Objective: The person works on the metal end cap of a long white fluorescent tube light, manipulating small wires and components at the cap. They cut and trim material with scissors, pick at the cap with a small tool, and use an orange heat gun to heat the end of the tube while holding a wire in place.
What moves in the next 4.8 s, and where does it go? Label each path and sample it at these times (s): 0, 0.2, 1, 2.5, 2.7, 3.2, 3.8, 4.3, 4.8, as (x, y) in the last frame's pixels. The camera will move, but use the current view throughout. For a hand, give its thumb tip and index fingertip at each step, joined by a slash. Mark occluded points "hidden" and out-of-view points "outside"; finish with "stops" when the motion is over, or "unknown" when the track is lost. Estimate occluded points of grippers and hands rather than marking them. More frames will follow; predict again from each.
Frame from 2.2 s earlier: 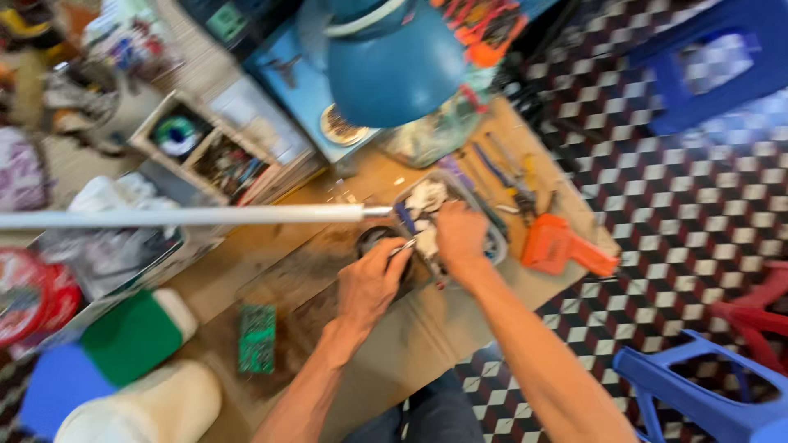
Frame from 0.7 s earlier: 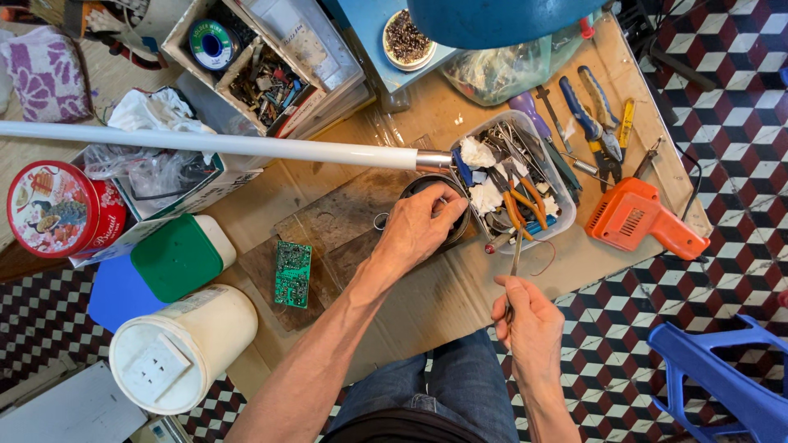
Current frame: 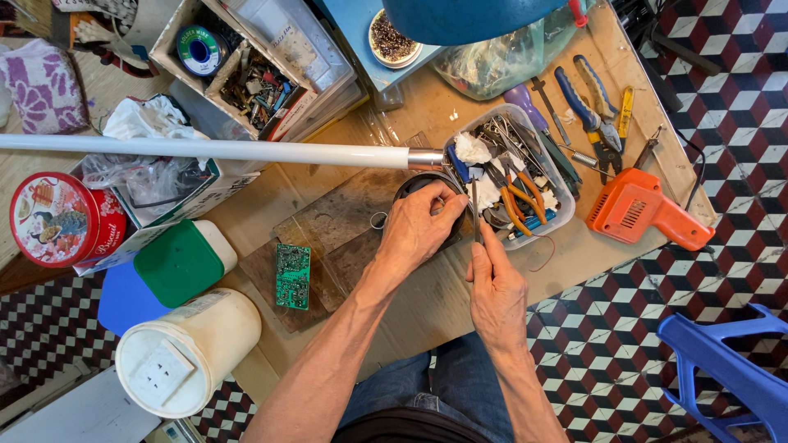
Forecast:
thin metal file: (475, 215) (473, 213) (468, 197) (467, 194) (463, 179) (465, 194) (486, 164) (467, 197) (466, 205)
right hand: (476, 249)/(481, 220) (476, 248)/(480, 221) (473, 229)/(479, 205) (472, 221)/(477, 198) (469, 216)/(473, 191) (468, 214)/(474, 187) (491, 205)/(494, 179) (470, 224)/(477, 197) (470, 235)/(477, 209)

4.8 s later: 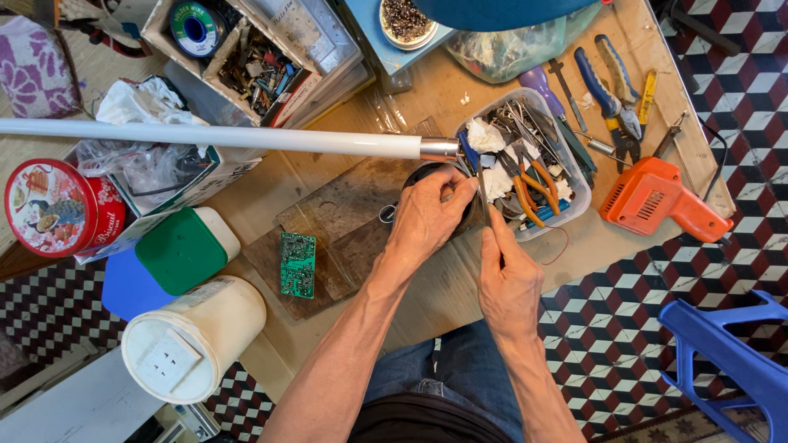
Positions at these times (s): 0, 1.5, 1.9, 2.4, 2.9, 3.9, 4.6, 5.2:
long white tube light: (227, 137) (227, 137) (227, 137) (227, 137) (189, 131) (199, 134) stops
thin metal file: (483, 201) (545, 182) (496, 179) (511, 175) (478, 155) (463, 156) stops
small metal pin: hidden (482, 168) (481, 174) (364, 208) hidden hidden hidden hidden
left hand: (470, 182)/(461, 189) (480, 190)/(479, 166) (476, 193)/(478, 168) (367, 217)/(360, 209) (438, 164)/(422, 96) (449, 162)/(450, 128) stops
right hand: (487, 232)/(494, 205) (548, 220)/(545, 191) (509, 216)/(499, 183) (513, 206)/(506, 174) (482, 188)/(477, 152) (467, 192)/(463, 156) stops

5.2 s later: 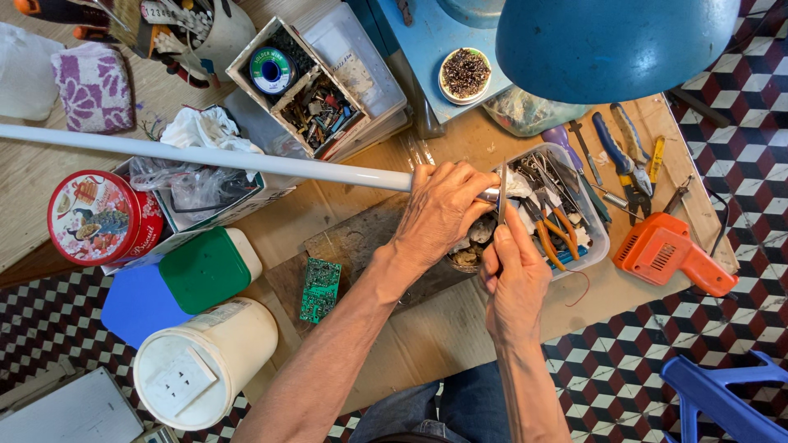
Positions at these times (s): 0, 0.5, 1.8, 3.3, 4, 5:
thin metal file: (502, 199) (502, 200) (499, 192) (554, 228) (570, 231) (570, 231)
slim metal scissors: (406, 296) (406, 296) (406, 296) hidden (395, 259) (493, 302)
left hand: (488, 208)/(495, 182) (489, 207)/(494, 181) (490, 208)/(499, 181) (490, 207)/(499, 176) (370, 235)/(371, 228) (492, 269)/(508, 271)
right hand: (502, 232)/(502, 202) (500, 230)/(502, 201) (503, 234)/(502, 203) (541, 245)/(558, 223) (386, 277)/(406, 276) (508, 341)/(496, 316)

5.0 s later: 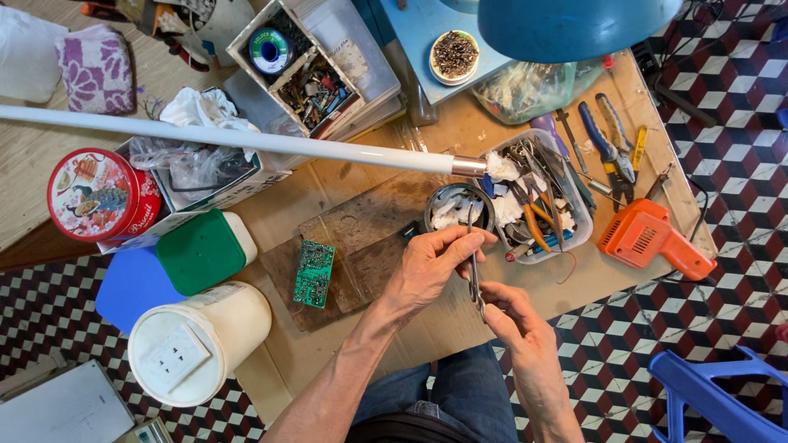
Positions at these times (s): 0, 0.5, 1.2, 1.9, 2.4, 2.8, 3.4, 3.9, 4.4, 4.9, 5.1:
long white tube light: (241, 139) (241, 139) (241, 139) (241, 139) (241, 139) (241, 139) (241, 139) (241, 139) (257, 140) stops
slim metal scissors: (474, 265) (512, 249) (500, 223) (498, 219) (498, 220) (500, 221) (499, 219) (513, 225) (505, 230) (494, 226) (497, 225)
left hand: (475, 239)/(491, 243) (508, 219)/(523, 223) (487, 183)/(499, 176) (488, 184)/(500, 176) (490, 186)/(499, 176) (492, 188)/(501, 176) (489, 188)/(498, 178) (467, 197)/(453, 162) (480, 186)/(487, 156) (488, 191)/(491, 163) (484, 192)/(486, 150)
right hand: (490, 310)/(481, 289) (516, 284)/(497, 266) (499, 261)/(489, 249) (501, 260)/(494, 243) (503, 262)/(495, 244) (506, 262)/(498, 243) (504, 262)/(498, 242) (515, 263)/(507, 242) (503, 267)/(507, 233) (487, 264)/(493, 222) (490, 263)/(496, 222)

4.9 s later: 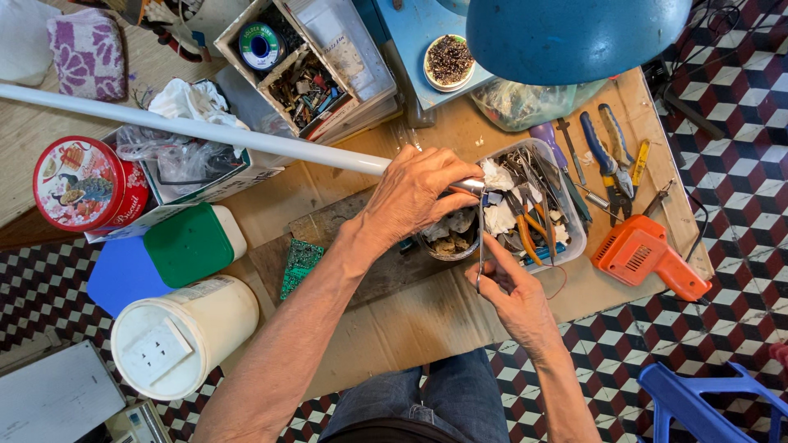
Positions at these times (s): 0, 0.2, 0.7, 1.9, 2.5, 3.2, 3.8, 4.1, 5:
slim metal scissors: (480, 244) (483, 242) (488, 243) (499, 242) (491, 244) (491, 248) (492, 251) stops
left hand: (477, 206)/(481, 178) (471, 208)/(476, 165) (486, 235)/(489, 218) (476, 215)/(489, 207) (452, 181)/(463, 175) (450, 183)/(464, 172) stops
right hand: (473, 278)/(483, 235) (476, 278)/(486, 235) (485, 280)/(494, 233) (498, 282)/(502, 240) (490, 283)/(496, 244) (493, 286)/(496, 245) (493, 288)/(496, 249) stops

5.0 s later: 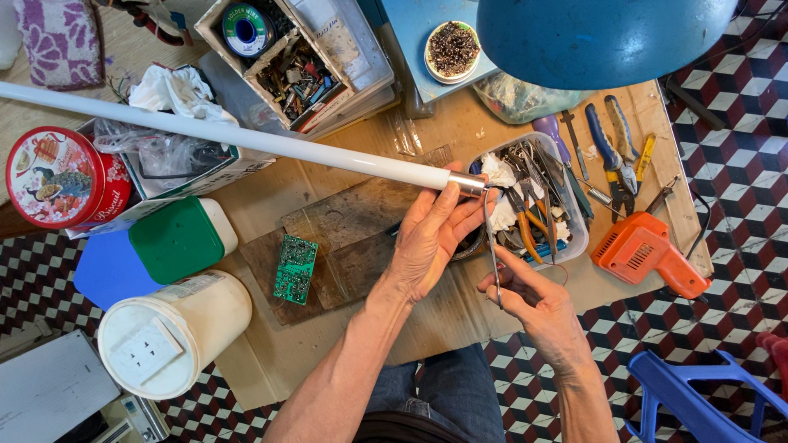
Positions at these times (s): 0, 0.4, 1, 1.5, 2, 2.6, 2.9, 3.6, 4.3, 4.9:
long white tube light: (243, 138) (243, 138) (242, 138) (243, 138) (208, 121) stops
slim metal scissors: (492, 253) (493, 254) (493, 253) (492, 253) (491, 256) (494, 259) (495, 251) (513, 242) (413, 303) (508, 310)
left hand: (449, 187)/(462, 165) (448, 187)/(461, 165) (447, 187)/(461, 165) (449, 188)/(462, 166) (485, 231)/(497, 225) (485, 250)/(490, 235) (466, 253)/(474, 238) (345, 264)/(370, 270) (265, 320)/(252, 297) (406, 258)/(407, 241)
right hand: (494, 291)/(496, 251) (494, 291)/(496, 251) (494, 291)/(496, 251) (493, 292)/(496, 253) (492, 290)/(495, 253) (494, 290)/(496, 248) (499, 285)/(498, 246) (503, 276)/(507, 223) (427, 345)/(420, 290) (518, 353)/(508, 296)

